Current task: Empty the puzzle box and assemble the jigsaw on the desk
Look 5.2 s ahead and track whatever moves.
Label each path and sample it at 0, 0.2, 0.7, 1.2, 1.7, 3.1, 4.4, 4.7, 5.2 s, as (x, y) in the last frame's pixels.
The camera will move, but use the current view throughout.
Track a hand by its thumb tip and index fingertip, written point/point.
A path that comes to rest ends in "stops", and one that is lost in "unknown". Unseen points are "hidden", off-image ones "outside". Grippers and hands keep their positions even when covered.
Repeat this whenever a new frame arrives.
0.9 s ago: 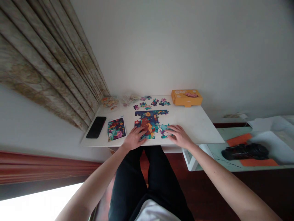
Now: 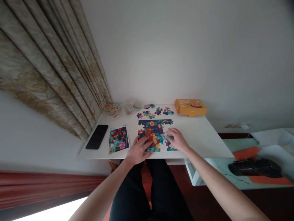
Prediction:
teal puzzle piece: (152, 106) (152, 106) (151, 105) (151, 105) (150, 107) (157, 145) (160, 141) stops
left hand: (151, 151)/(152, 142) (151, 149)/(151, 141) (151, 150)/(151, 141) (152, 151)/(151, 141) (152, 150)/(152, 140) (154, 151)/(155, 143) (146, 156)/(148, 148) (147, 155)/(148, 148) (156, 146)/(156, 136)
right hand: (166, 135)/(165, 134) (160, 122)/(160, 122) (149, 109)/(149, 106) (151, 106)/(151, 106) (149, 110)/(148, 108) (154, 148)/(159, 144) (161, 142)/(161, 136) stops

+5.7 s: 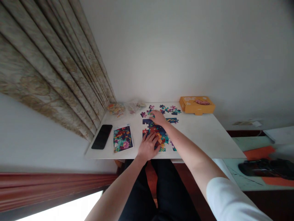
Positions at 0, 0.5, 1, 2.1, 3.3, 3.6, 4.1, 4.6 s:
teal and purple puzzle piece: (168, 110) (168, 110) (168, 110) (171, 106) (173, 146) (170, 148) stops
left hand: (160, 145)/(160, 137) (160, 145)/(160, 138) (160, 145)/(160, 138) (159, 144)/(160, 138) (166, 150)/(166, 142) (165, 150)/(166, 143) (174, 156)/(174, 144) (174, 156)/(174, 145)
right hand: (150, 117)/(150, 114) (147, 113)/(147, 111) (155, 107)/(155, 105) (166, 108)/(168, 106) (168, 143)/(167, 142) (178, 138)/(177, 137) (180, 138)/(175, 136) (176, 142)/(175, 137)

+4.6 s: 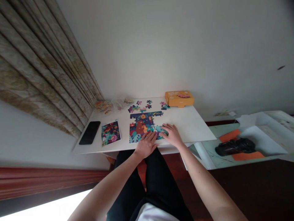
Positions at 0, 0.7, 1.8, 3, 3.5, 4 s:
pink and teal puzzle piece: (163, 103) (163, 103) (163, 103) (157, 106) (156, 108) (156, 108)
left hand: (158, 144)/(158, 135) (148, 133)/(147, 125) (148, 133)/(147, 126) (156, 131)/(158, 127) (144, 121)/(144, 117) (144, 120)/(143, 118)
right hand: (161, 133)/(160, 128) (166, 120)/(164, 117) (162, 113)/(164, 111) (155, 107)/(156, 106) (154, 110)/(156, 108) (156, 111)/(153, 107)

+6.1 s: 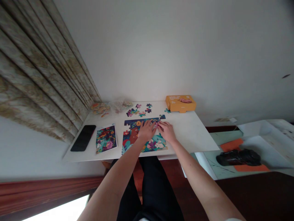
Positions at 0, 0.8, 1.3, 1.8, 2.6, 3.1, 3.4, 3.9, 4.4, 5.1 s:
purple and pink puzzle piece: (129, 114) (129, 114) (129, 114) (129, 113) (131, 114) (164, 129) (165, 129) (166, 127) (166, 129) (167, 130)
left hand: (156, 128)/(156, 122) (156, 128)/(156, 123) (141, 121)/(142, 116) (131, 117)/(129, 110) (133, 113)/(130, 112) (162, 130)/(160, 131) (164, 129)/(161, 131) (161, 134)/(161, 129) (160, 135)/(161, 130) (157, 134)/(160, 131)
right hand: (158, 127)/(156, 124) (158, 126)/(156, 125) (168, 129)/(164, 127) (168, 127)/(164, 126) (167, 127)/(164, 125) (168, 126)/(165, 129) (165, 128)/(164, 128) (167, 125)/(167, 123) (167, 129)/(165, 127) (167, 129)/(166, 127)

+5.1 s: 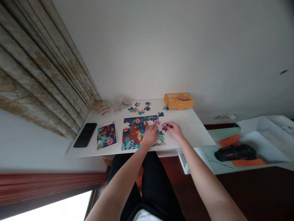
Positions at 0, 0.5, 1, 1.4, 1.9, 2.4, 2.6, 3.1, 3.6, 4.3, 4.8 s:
purple and pink puzzle piece: (165, 127) (169, 124) (169, 124) (172, 123) (172, 120) (172, 120) (172, 120) (172, 120) (171, 120) (170, 128) (164, 127)
pink and navy puzzle piece: (137, 104) (137, 104) (138, 103) (144, 102) (165, 122) (163, 123) stops
left hand: (156, 131)/(159, 128) (140, 112)/(141, 109) (137, 104)/(136, 101) (145, 103)/(143, 101) (162, 125)/(166, 123) (160, 130)/(160, 125) (161, 129)/(160, 124) (160, 129)/(160, 125) stops
right hand: (165, 126)/(164, 124) (171, 124)/(168, 123) (167, 124)/(167, 122) (170, 122)/(169, 121) (164, 126)/(163, 122) (163, 121)/(163, 120) (163, 121)/(162, 119) (161, 121)/(161, 120) (170, 120)/(169, 115) (171, 131)/(169, 125) (166, 130)/(162, 126)

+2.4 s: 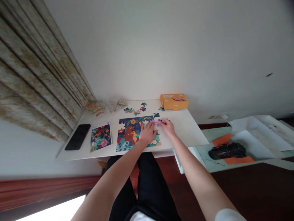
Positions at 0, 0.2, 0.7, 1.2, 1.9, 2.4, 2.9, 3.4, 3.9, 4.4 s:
purple and pink puzzle piece: (167, 120) (167, 120) (167, 120) (167, 121) (165, 129) (159, 128) stops
left hand: (156, 130)/(156, 125) (156, 130)/(156, 125) (156, 130)/(155, 125) (155, 130)/(155, 125) (154, 130)/(155, 127) (154, 130)/(156, 127) (154, 130)/(156, 127) (154, 130)/(157, 128) (137, 114)/(138, 111) (137, 115)/(137, 110)
right hand: (159, 122)/(159, 121) (159, 122)/(158, 120) (157, 122)/(157, 120) (165, 120)/(165, 116) (167, 131)/(164, 126) (162, 131)/(158, 127) (159, 130)/(155, 127) (159, 130)/(155, 126) (162, 127)/(159, 125) (160, 129)/(158, 126)

